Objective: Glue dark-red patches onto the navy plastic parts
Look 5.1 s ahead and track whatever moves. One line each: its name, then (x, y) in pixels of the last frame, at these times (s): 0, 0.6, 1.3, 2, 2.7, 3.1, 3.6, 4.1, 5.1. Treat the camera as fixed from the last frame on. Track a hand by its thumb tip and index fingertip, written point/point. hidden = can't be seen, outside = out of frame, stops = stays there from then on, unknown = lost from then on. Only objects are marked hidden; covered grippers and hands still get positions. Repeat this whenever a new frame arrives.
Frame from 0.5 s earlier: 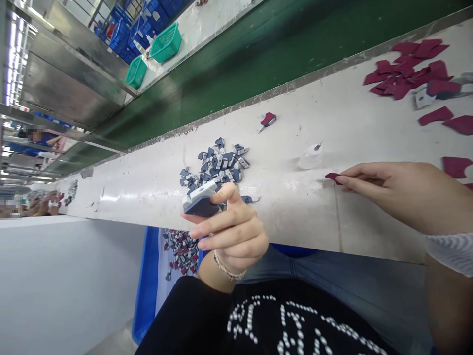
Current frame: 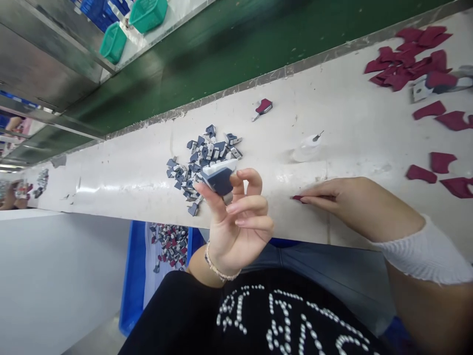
navy and grey plastic part: (220, 177) (232, 175) (244, 200) (258, 191) (290, 201) (239, 191) (249, 199) (280, 202) (281, 193)
dark-red patch: (298, 198) (299, 211) (321, 215) (290, 195) (325, 209) (347, 216) (328, 227) (311, 208) (382, 67)
left hand: (194, 175)/(238, 184) (212, 179)/(268, 166) (260, 212)/(240, 201) (265, 197)/(256, 191) (301, 214)/(285, 201) (228, 188)/(251, 205) (245, 214)/(256, 208) (295, 219)/(275, 203) (286, 200)/(278, 193)
right hand: (303, 196)/(295, 200) (301, 209)/(299, 216) (322, 215)/(309, 211) (292, 193)/(290, 196) (325, 201)/(334, 207) (342, 204)/(327, 205) (317, 215)/(304, 210) (312, 209)/(310, 214) (402, 66)/(399, 68)

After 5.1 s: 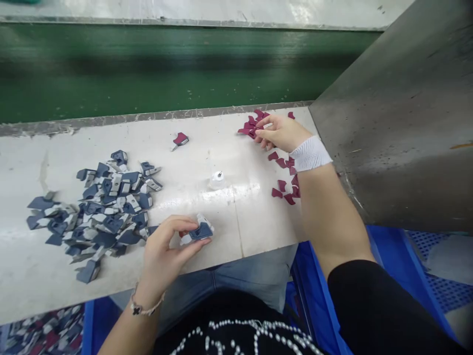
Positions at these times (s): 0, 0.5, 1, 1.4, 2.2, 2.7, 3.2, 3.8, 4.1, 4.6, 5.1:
navy and grey plastic part: (199, 230) (200, 229) (202, 231) (208, 234) (217, 227) (210, 230) (214, 231) (216, 233) stops
dark-red patch: (251, 129) (235, 123) stops
dark-red patch: hidden hidden hidden (263, 171) (234, 264) hidden hidden hidden hidden hidden hidden
dark-red patch: hidden hidden hidden hidden hidden (261, 187) (247, 218) (249, 145) stops
dark-red patch: hidden hidden hidden hidden hidden hidden (262, 193) (262, 193) (262, 194) (249, 221) (242, 203)
left hand: (204, 235)/(195, 231) (203, 232)/(197, 227) (204, 235)/(199, 231) (212, 239)/(206, 234) (227, 233)/(214, 225) (218, 237)/(207, 230) (223, 237)/(212, 232) (223, 237)/(213, 233) (227, 237)/(217, 232) (226, 239)/(213, 233) (228, 240)/(216, 232)
right hand: (257, 133)/(257, 134) (274, 169)/(271, 154) (287, 172)/(290, 156) (260, 176)/(259, 167) (239, 211)/(242, 211) (265, 190)/(262, 183) (251, 212)/(253, 224) (261, 184)/(265, 179) (258, 196)/(261, 193) (244, 227)/(240, 220) (241, 201)/(235, 195)

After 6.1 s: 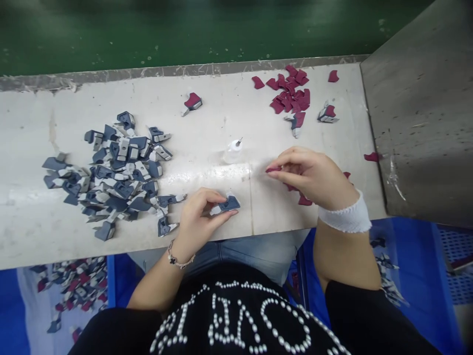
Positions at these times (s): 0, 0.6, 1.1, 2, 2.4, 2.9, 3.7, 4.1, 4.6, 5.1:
dark-red patch: (273, 170) (259, 206) (248, 205) (261, 123) (265, 97) stops
dark-red patch: hidden hidden hidden hidden hidden (296, 171) hidden hidden (243, 157) (243, 157)
dark-red patch: hidden hidden hidden hidden hidden hidden (294, 166) (299, 164) (260, 209) (261, 180)
right hand: (267, 171)/(266, 173) (259, 209)/(246, 198) (250, 208)/(254, 202) (302, 142)/(308, 135) (297, 167)/(295, 157) (298, 173)/(298, 170) (296, 170)/(302, 167) (303, 166)/(305, 162) (260, 208)/(259, 205) (262, 177)/(263, 172)

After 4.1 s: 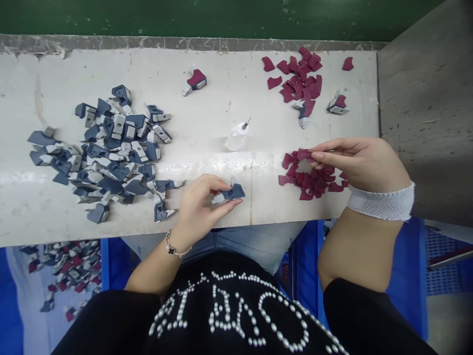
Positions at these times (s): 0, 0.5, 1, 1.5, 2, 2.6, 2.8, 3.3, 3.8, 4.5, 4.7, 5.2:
dark-red patch: hidden (246, 145) (246, 145) (246, 145) (246, 145) (246, 145) (246, 145) (246, 145) (249, 145) (273, 134) (275, 134) hidden
dark-red patch: (305, 155) (262, 197) (265, 169) (303, 124) (334, 87) stops
dark-red patch: hidden hidden hidden (297, 153) (304, 157) (273, 187) (265, 183) hidden hidden hidden hidden hidden
left hand: (241, 201)/(231, 192) (245, 203)/(235, 194) (237, 202)/(228, 192) (229, 192)/(224, 186) (232, 191)/(226, 184) (245, 200)/(236, 189) (243, 199)/(234, 188) (241, 196)/(232, 187) (239, 197)/(233, 187) (235, 194)/(230, 186) stops
right hand: (309, 155)/(310, 153) (265, 195)/(263, 192) (268, 162)/(269, 159) (296, 155)/(294, 143) (297, 161)/(295, 162) (278, 193)/(271, 185) (266, 186)/(266, 180) (282, 115)/(286, 100) (245, 149)/(247, 143) (275, 138)/(276, 131) (274, 140)/(278, 139) (278, 161)/(279, 150)

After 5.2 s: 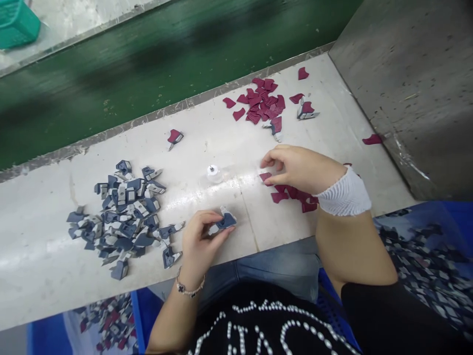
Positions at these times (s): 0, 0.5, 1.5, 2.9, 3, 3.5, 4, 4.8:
navy and grey plastic part: (225, 220) (226, 221) (227, 221) (218, 231) (219, 231) (217, 237) (223, 239) (226, 272)
dark-red patch: (265, 177) (275, 163) (235, 189) (216, 240) (215, 242) (218, 250) (220, 263) (225, 285)
left hand: (230, 226)/(221, 221) (231, 227)/(222, 222) (234, 226)/(224, 221) (229, 243)/(216, 237) (230, 245)/(216, 239) (228, 255)/(215, 249) (229, 250)/(217, 234) (243, 286)/(231, 280)
right hand: (265, 180)/(263, 171) (271, 164)/(271, 166) (276, 191)/(272, 192) (219, 244)/(232, 238) (218, 247)/(233, 239) (210, 245)/(218, 244) (227, 245)/(218, 243) (230, 279)/(221, 271)

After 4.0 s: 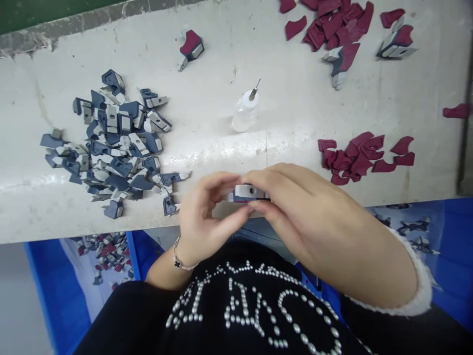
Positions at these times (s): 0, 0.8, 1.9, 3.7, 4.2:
navy and grey plastic part: (250, 192) (249, 229) (251, 227) outside (92, 79)
dark-red patch: (249, 217) (250, 242) (253, 238) hidden hidden
left hand: (252, 206)/(244, 184) (268, 245)/(253, 238) (248, 239)/(249, 228) outside (89, 92)/(91, 95)
right hand: (257, 198)/(241, 196) (259, 237)/(243, 227) (249, 245)/(252, 233) (306, 250)/(282, 221) (350, 223)/(327, 207)

